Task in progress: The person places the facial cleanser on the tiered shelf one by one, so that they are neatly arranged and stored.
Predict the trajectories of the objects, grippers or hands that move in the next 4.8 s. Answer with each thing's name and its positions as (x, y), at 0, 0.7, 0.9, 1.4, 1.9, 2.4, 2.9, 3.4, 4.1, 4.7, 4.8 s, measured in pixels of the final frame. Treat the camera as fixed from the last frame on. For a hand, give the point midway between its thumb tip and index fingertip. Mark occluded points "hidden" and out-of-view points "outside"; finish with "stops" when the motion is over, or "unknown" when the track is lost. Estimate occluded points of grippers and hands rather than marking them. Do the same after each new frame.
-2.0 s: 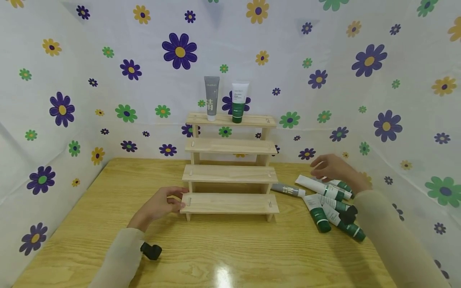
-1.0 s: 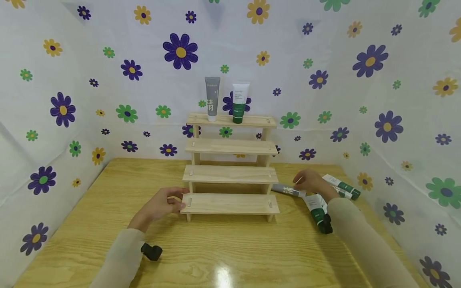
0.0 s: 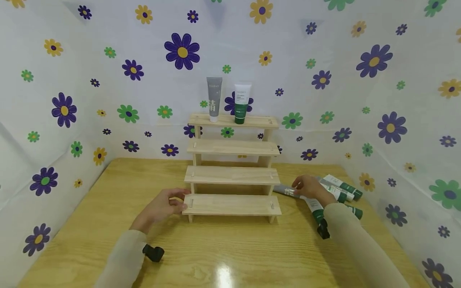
gray cleanser tube with white cap: (288, 190) (287, 190) (287, 189) (289, 184) (291, 174) (294, 161) (298, 144) (295, 130) (282, 115) (275, 106) (274, 105)
right hand: (293, 190) (292, 190) (292, 190) (294, 185) (295, 178) (299, 168) (303, 151) (298, 139) (284, 126) (276, 115) (274, 114)

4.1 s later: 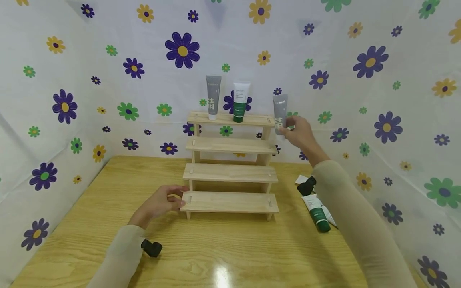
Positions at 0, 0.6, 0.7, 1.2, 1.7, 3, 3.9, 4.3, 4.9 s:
gray cleanser tube with white cap: (280, 114) (273, 105) (272, 104) (268, 102) stops
right hand: (282, 125) (274, 115) (273, 114) (268, 112) (267, 111) (267, 112) (290, 127) (299, 141) (311, 157)

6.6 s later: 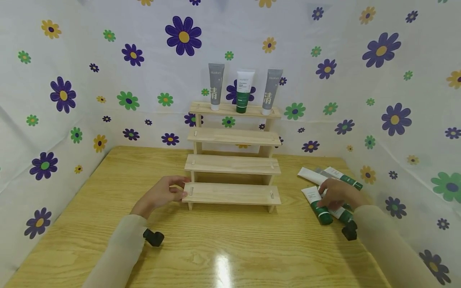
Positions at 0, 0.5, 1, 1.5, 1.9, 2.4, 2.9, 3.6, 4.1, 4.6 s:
white and green cleanser tube: (317, 205) (314, 204) (313, 204) (313, 199) (313, 186) (306, 169) (300, 158) (287, 144) (280, 138) (272, 128)
right hand: (318, 198) (312, 201) (311, 202) (312, 197) (311, 183) (302, 168) (296, 158) (284, 144) (278, 137) (271, 128)

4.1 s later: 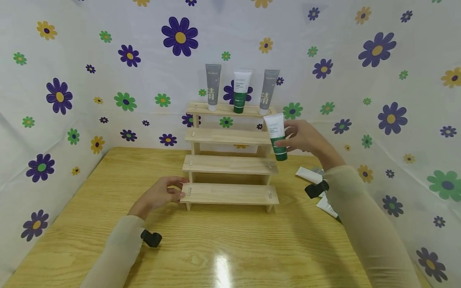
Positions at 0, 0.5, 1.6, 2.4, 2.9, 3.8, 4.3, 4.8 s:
white and green cleanser tube: (277, 138) (269, 128) (245, 118) (230, 119) (227, 119) stops
right hand: (275, 137) (268, 127) (245, 119) (232, 119) (228, 119) (230, 120) (250, 131) (269, 144)

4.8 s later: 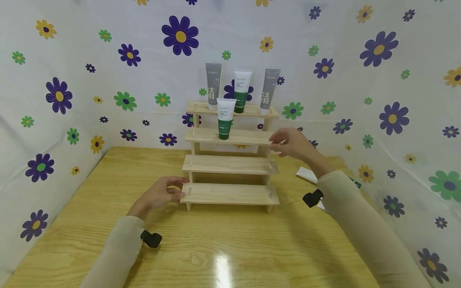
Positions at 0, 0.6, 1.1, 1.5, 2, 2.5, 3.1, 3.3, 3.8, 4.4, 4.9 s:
white and green cleanser tube: (342, 215) (342, 215) (342, 215) (342, 215) (342, 215) (342, 215) (342, 215) (341, 215) (327, 201) (310, 179) (299, 159)
right hand: (270, 144) (290, 158) (312, 175) (324, 190) (337, 200) (336, 206) (335, 210) (334, 208) (322, 194) (306, 176) (295, 155)

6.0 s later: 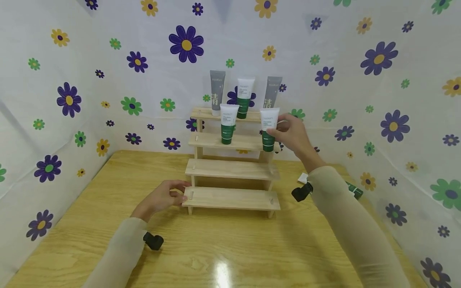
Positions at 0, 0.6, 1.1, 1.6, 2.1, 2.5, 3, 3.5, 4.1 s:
white and green cleanser tube: (269, 130) (257, 128) stops
right hand: (271, 127) (261, 125) (258, 125) (257, 125) (257, 124) (256, 124) (256, 125) (257, 125) (266, 131)

